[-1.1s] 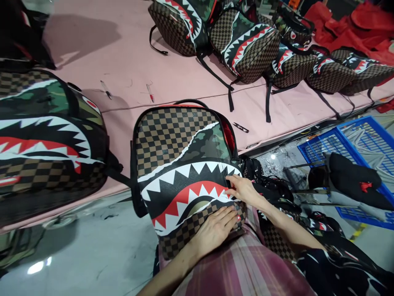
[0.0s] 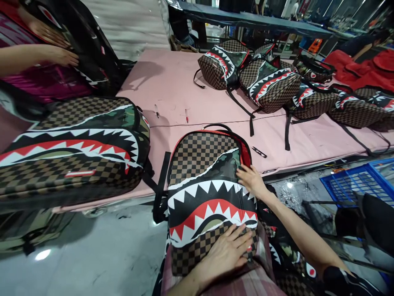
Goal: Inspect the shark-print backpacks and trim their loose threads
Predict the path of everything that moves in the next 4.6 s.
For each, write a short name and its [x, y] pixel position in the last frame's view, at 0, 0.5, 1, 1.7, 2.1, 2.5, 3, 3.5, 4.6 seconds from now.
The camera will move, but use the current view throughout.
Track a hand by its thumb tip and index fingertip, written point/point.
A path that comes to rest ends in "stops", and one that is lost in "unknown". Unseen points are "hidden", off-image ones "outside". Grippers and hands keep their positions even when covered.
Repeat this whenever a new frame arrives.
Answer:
checkered camo shark-print backpack: [211, 200] [214, 200] [214, 199] [214, 194] [214, 201] [215, 199] [219, 201] [218, 215] [225, 202]
small black thread snips: [260, 152] [260, 152] [260, 152] [260, 152] [260, 152] [273, 157] [269, 173] [210, 175] [228, 174]
left hand: [247, 260]/[254, 242] [186, 231]/[194, 217] [180, 182]/[180, 172] [207, 171]/[205, 170] [214, 187]/[208, 192] [211, 187]/[205, 190] [215, 191]/[209, 193] [210, 202]/[205, 203] [204, 196]/[203, 186]
right hand: [240, 178]/[237, 172] [243, 153]/[242, 148] [256, 230]/[243, 244] [259, 232]/[249, 235] [261, 155]/[263, 150] [272, 155]/[269, 156] [256, 173]/[250, 172] [208, 179]/[211, 177] [226, 175]/[226, 173]

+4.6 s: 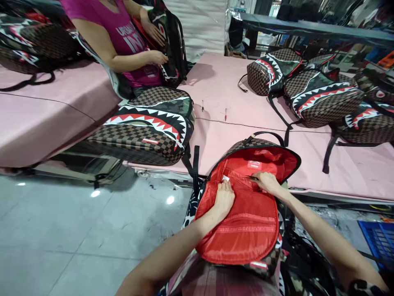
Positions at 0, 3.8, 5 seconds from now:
checkered camo shark-print backpack: [245, 204] [379, 190] outside
small black thread snips: [254, 178] [354, 174] outside
right hand: [252, 178]/[252, 176] outside/[360, 153] outside

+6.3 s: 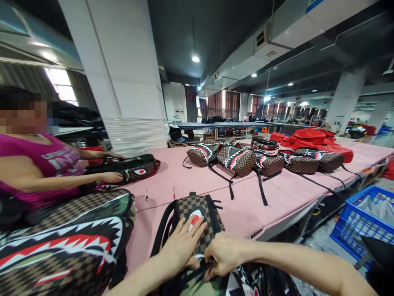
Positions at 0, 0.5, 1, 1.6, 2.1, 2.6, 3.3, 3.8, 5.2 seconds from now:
checkered camo shark-print backpack: [196, 251] outside outside [194, 286] [190, 281] [192, 283] outside [192, 287] outside
small black thread snips: hidden hidden hidden hidden hidden outside [234, 248] [230, 254] [231, 240]
left hand: [192, 262]/[204, 225] [187, 266]/[195, 240] outside outside outside outside outside/[208, 273] [210, 274]/[208, 279] [178, 288]/[179, 291]
right hand: [205, 285]/[209, 270] outside/[192, 293] outside outside outside outside [226, 249]/[222, 245] [231, 258]/[230, 254] [229, 241]/[228, 238]

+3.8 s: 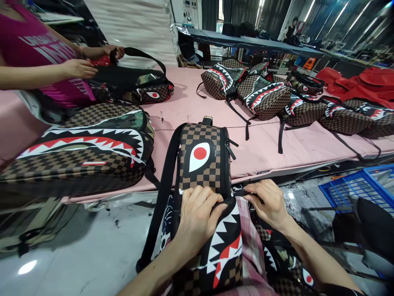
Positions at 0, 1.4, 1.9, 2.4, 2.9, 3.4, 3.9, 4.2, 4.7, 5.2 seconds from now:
checkered camo shark-print backpack: [206, 206] [190, 207] [202, 192] [212, 180] [212, 196] [219, 197] [227, 198] [231, 198] [234, 187] [236, 182]
small black thread snips: [245, 192] [247, 180] [245, 184] [242, 189] [239, 194] [222, 191] [232, 192] hidden hidden hidden
left hand: [223, 201]/[221, 204] [194, 202]/[194, 204] unknown
right hand: [246, 195]/[246, 191] [245, 180]/[244, 177] unknown

